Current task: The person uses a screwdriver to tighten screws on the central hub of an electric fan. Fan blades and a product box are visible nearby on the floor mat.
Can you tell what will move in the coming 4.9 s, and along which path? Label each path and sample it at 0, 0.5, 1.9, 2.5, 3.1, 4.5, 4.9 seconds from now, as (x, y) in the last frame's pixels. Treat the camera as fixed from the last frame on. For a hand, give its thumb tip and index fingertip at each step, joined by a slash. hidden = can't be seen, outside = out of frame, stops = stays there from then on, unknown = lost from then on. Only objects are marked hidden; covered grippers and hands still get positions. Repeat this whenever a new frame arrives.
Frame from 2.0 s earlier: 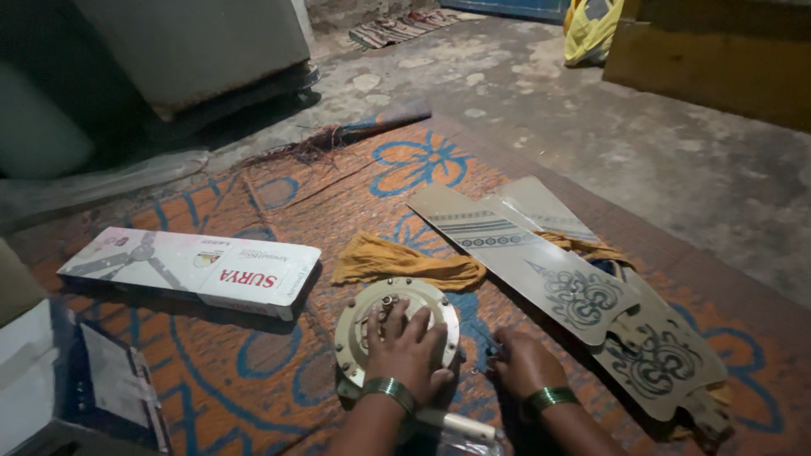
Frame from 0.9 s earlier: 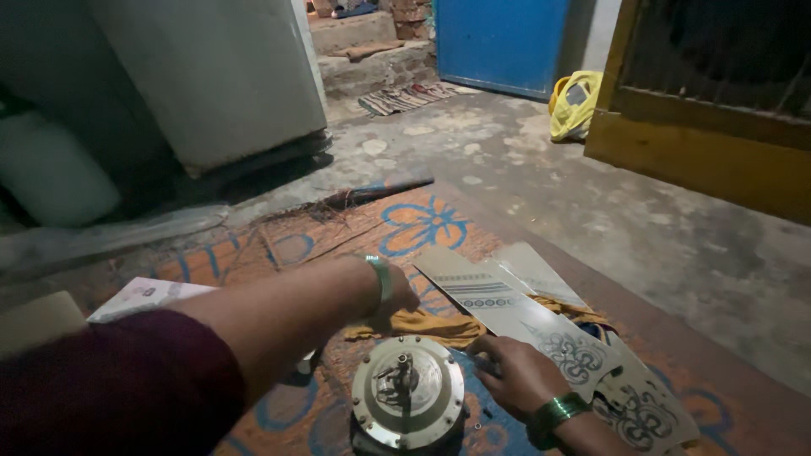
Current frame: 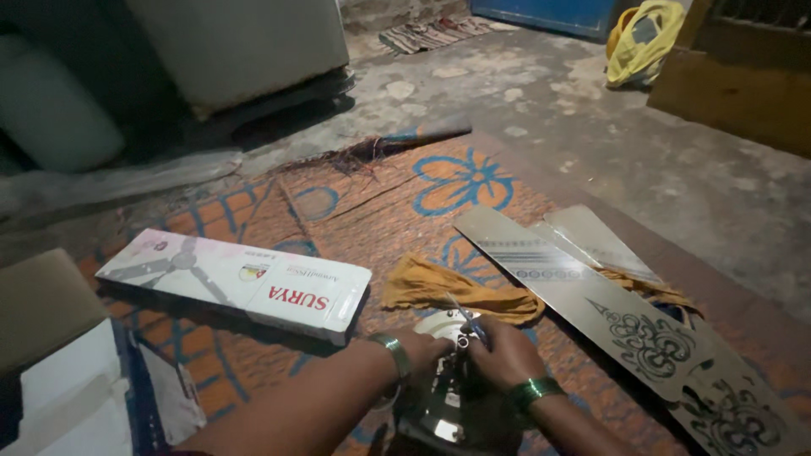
round cream fan motor hub: (446, 361) (457, 366) (462, 377) (462, 376) (467, 378) (462, 380) (462, 386)
small blue-handled screwdriver: (468, 322) (469, 337) (531, 385) (544, 371) (543, 371) (550, 373) (567, 379)
left hand: (427, 382)/(445, 354) (440, 392)/(445, 350) (436, 375)/(423, 356) (432, 383)/(434, 319) (456, 382)/(461, 339) (421, 422)/(456, 346) (451, 407)/(486, 368)
right hand: (473, 341)/(474, 323) (466, 359)/(470, 326) (505, 402)/(531, 378) (520, 383)/(538, 377) (521, 383)/(534, 380) (533, 382)/(556, 372) (568, 393)/(569, 374)

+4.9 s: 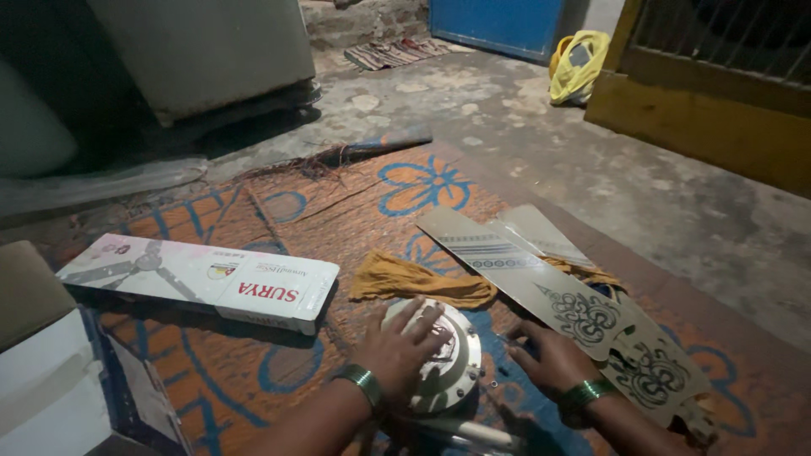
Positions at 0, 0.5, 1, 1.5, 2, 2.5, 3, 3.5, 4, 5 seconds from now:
small blue-handled screwdriver: (511, 342) (493, 366) (493, 371) (486, 372) hidden hidden hidden hidden hidden hidden
left hand: (414, 371)/(443, 336) (411, 394)/(436, 372) (408, 391)/(435, 372) (409, 387)/(437, 373) (413, 385)/(438, 375) stops
right hand: (511, 353)/(513, 338) (504, 372)/(500, 362) (502, 379)/(500, 367) (499, 378)/(500, 367) (485, 376)/(508, 372) (488, 372)/(501, 360) (499, 369)/(508, 370) (483, 361)/(493, 366) (512, 382)/(511, 377) (501, 373)/(507, 378)

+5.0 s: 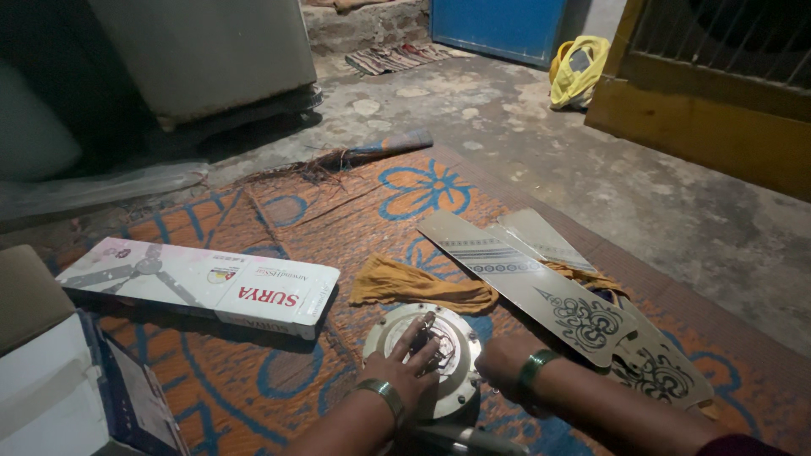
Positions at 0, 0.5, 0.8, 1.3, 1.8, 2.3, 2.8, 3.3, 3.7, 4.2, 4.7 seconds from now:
small blue-handled screwdriver: hidden (482, 357) (487, 361) (482, 363) (478, 364) (473, 365) (464, 368) (469, 364) (474, 364) (462, 365) (469, 363)
left hand: (414, 388)/(434, 379) (414, 387)/(436, 377) (411, 385)/(435, 375) (409, 412)/(432, 375) (414, 382)/(433, 374) (411, 399)/(434, 374) (414, 392)/(434, 375) (409, 405)/(435, 373) (411, 394)/(434, 370) (409, 412)/(435, 373) (408, 410)/(436, 373)
right hand: (500, 377)/(506, 382) (484, 367)/(489, 372) (489, 374)/(488, 361) (469, 381)/(482, 378) (470, 381)/(478, 376) (473, 379)/(472, 364) (480, 371)/(471, 369) (479, 370)/(475, 378) (469, 380)/(470, 352) (478, 368)/(477, 373) (468, 382)/(479, 376)

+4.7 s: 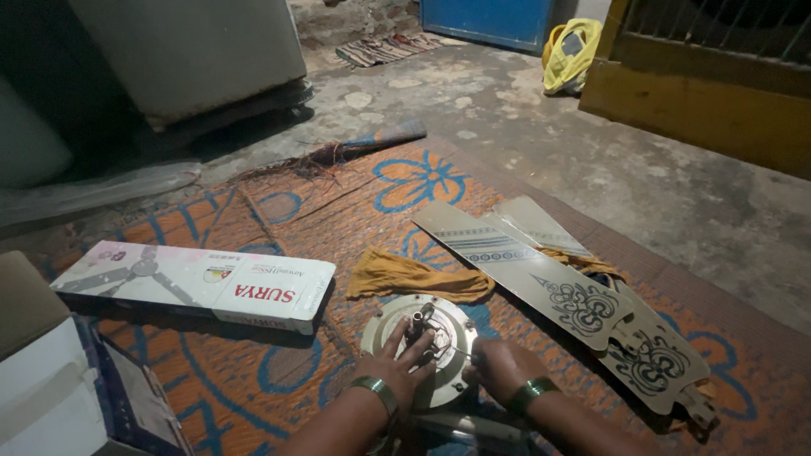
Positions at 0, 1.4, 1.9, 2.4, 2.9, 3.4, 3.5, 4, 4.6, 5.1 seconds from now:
left hand: (409, 403)/(436, 366) (409, 413)/(438, 363) (409, 399)/(438, 363) (411, 394)/(435, 366) (404, 414)/(436, 364) (409, 387)/(437, 364) (409, 396)/(434, 365) (408, 421)/(438, 364) (409, 399)/(437, 365) (409, 385)/(439, 365)

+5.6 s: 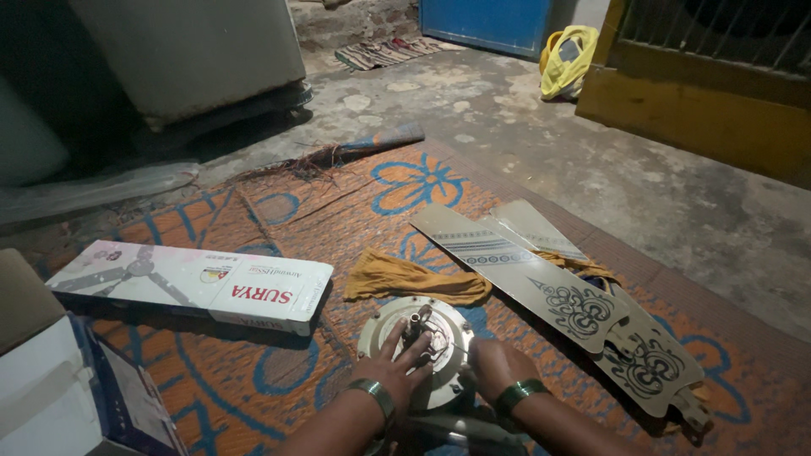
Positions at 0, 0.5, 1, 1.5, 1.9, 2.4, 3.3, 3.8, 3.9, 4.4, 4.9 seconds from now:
small blue-handled screwdriver: (466, 362) (463, 358) (460, 360) (473, 350) (492, 333) (494, 338) (492, 358) (478, 379) (476, 380) hidden hidden
left hand: (406, 401)/(432, 365) (400, 406)/(427, 370) (410, 413)/(430, 369) (419, 380)/(429, 359) (445, 383)/(454, 363) (461, 378)/(477, 357) (427, 387)/(450, 367) (424, 404)/(451, 373) (420, 411)/(450, 374) (417, 411)/(445, 382) (416, 417)/(443, 390)
right hand: (467, 371)/(477, 369) (471, 360)/(466, 368) (469, 369)/(469, 369) (480, 355)/(478, 357) (494, 354)/(492, 348) (497, 356)/(496, 346) (501, 363)/(499, 359) (487, 391)/(476, 385) (484, 389)/(473, 386) (484, 382)/(476, 386) (491, 388)/(480, 388)

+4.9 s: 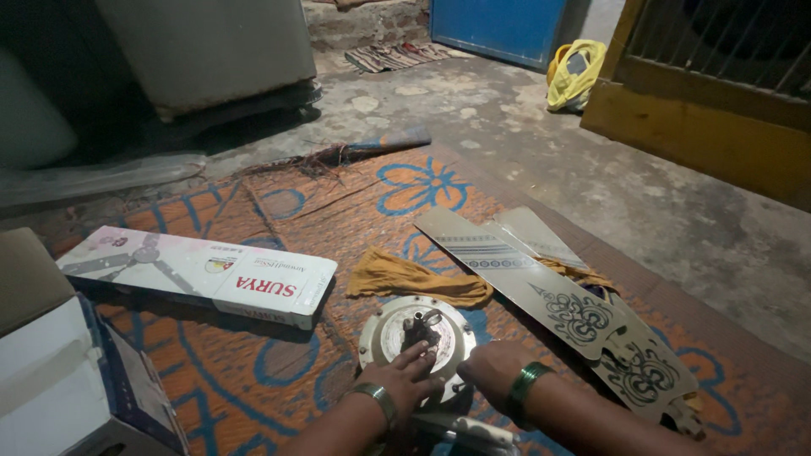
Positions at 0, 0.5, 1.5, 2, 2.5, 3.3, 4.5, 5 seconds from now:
small blue-handled screwdriver: hidden hidden (457, 341) (459, 338) (461, 356) (461, 336) (456, 343) (460, 343)
left hand: (416, 410)/(443, 385) (413, 410)/(439, 386) (442, 376)/(434, 364) (482, 344)/(486, 319) (469, 337)/(478, 331) (464, 351)/(448, 339) (458, 348)/(444, 343) (453, 347)/(449, 333)
right hand: (491, 384)/(480, 384) (479, 381)/(469, 385) (459, 403)/(481, 397) (436, 381)/(444, 379) (467, 416)/(462, 413) (449, 361)/(454, 340) (446, 360)/(448, 332) (466, 355)/(454, 327)

